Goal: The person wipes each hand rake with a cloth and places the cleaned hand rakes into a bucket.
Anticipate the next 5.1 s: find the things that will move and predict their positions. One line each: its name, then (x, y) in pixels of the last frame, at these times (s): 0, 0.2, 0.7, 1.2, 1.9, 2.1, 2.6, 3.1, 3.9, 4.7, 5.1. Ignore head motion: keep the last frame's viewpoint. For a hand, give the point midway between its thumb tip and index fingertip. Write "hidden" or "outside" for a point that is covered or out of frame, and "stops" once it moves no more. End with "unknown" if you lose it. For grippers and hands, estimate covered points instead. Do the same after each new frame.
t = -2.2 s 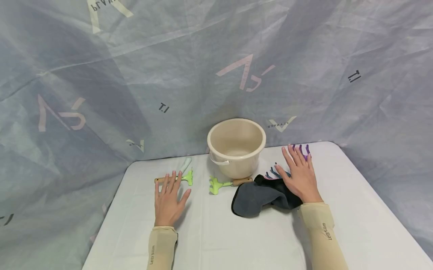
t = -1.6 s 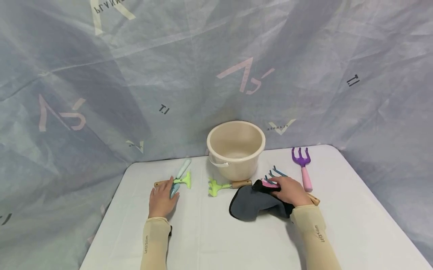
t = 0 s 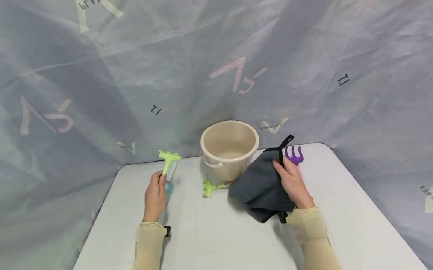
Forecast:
light green hand rake with wooden handle: (166, 168) (188, 172) (201, 176) (207, 178) (215, 184) (215, 185) (215, 187) (217, 187) (215, 186) (214, 189) (215, 190)
dark gray and pink cloth: (262, 186) (261, 191) (262, 189) (245, 185) (229, 191) (230, 197) (231, 198) (233, 200) (229, 198) (225, 200) (227, 201)
left hand: (166, 175) (187, 181) (199, 185) (205, 187) (215, 191) (215, 191) (216, 192) (215, 196) stops
right hand: (272, 160) (266, 170) (277, 165) (251, 172) (230, 177) (230, 178) (232, 180) (232, 178) (239, 166) (226, 173) (226, 178)

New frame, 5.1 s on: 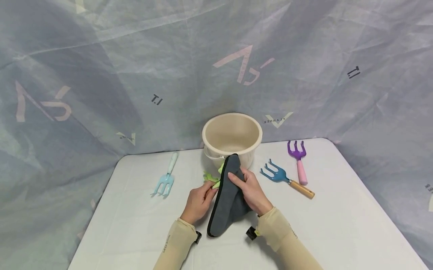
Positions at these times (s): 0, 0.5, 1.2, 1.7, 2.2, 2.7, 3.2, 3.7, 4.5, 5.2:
left hand: (217, 191) (219, 191) (221, 191) (220, 191) (220, 194) (221, 196) (222, 196) (222, 195) (215, 187) (212, 182)
right hand: (228, 173) (229, 173) (235, 172) (243, 162) (228, 175) (229, 178) (231, 177) (235, 171) (245, 162) (233, 171)

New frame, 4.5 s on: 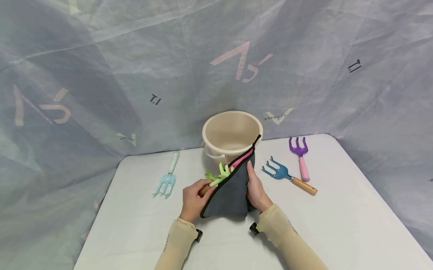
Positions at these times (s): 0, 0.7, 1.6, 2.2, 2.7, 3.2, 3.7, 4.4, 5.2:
light green hand rake with wooden handle: (214, 182) (215, 180) (217, 186) (214, 178) (218, 180) (219, 182) (220, 184) (210, 174) (216, 184)
dark gray and pink cloth: (231, 191) (227, 193) (232, 194) (228, 193) (227, 197) (228, 197) (232, 196) (224, 194) (225, 203)
left hand: (216, 186) (213, 181) (218, 188) (215, 184) (219, 185) (219, 189) (221, 187) (206, 176) (215, 186)
right hand: (246, 160) (233, 170) (233, 172) (235, 165) (228, 171) (231, 174) (238, 172) (237, 168) (232, 179)

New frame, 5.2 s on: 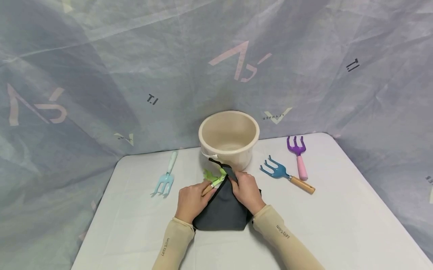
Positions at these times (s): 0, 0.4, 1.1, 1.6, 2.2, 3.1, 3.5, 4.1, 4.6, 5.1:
light green hand rake with wooden handle: (214, 184) (214, 184) (221, 187) (220, 187) (227, 190) (223, 184) (225, 183) (211, 171) (218, 173) (225, 180)
dark gray and pink cloth: (224, 203) (225, 203) (230, 204) (230, 202) (236, 202) (237, 194) (242, 190) (244, 193) (240, 207) (238, 196)
left hand: (214, 186) (215, 186) (222, 191) (221, 189) (226, 192) (223, 187) (223, 186) (211, 178) (217, 180) (228, 185)
right hand: (231, 179) (235, 180) (235, 178) (238, 177) (238, 178) (253, 167) (256, 157) (257, 170) (236, 191) (232, 168)

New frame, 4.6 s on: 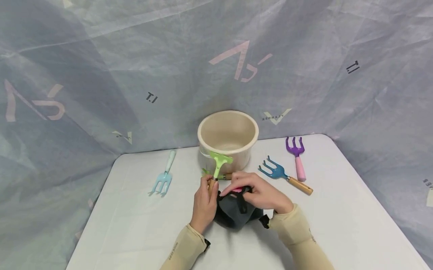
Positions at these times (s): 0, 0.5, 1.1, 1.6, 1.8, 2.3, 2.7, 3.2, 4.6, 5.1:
light green hand rake with wooden handle: (216, 173) (224, 180) (222, 187) (222, 186) (221, 184) (221, 183) (221, 182) (220, 183) (214, 175) (220, 175)
dark gray and pink cloth: (238, 207) (237, 196) (239, 187) (240, 189) (240, 189) (242, 191) (243, 193) (240, 195) (234, 189) (235, 195)
left hand: (216, 180) (226, 185) (225, 189) (225, 188) (224, 188) (223, 187) (224, 187) (223, 186) (216, 184) (222, 187)
right hand: (234, 191) (231, 168) (219, 175) (222, 175) (224, 175) (225, 171) (223, 173) (223, 176) (232, 171) (219, 177)

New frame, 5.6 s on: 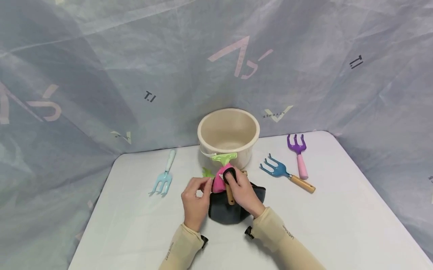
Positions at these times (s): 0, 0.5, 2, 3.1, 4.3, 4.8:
light green hand rake with wooden handle: (227, 178) (218, 185) (219, 193) (217, 188) (209, 183) (213, 192)
dark gray and pink cloth: (232, 198) (237, 203) (228, 206) (229, 206) (229, 202) (226, 211)
left hand: (212, 180) (209, 175) (204, 179) (203, 178) (196, 175) (193, 176)
right hand: (224, 176) (219, 189) (216, 197) (217, 195) (211, 187) (216, 196)

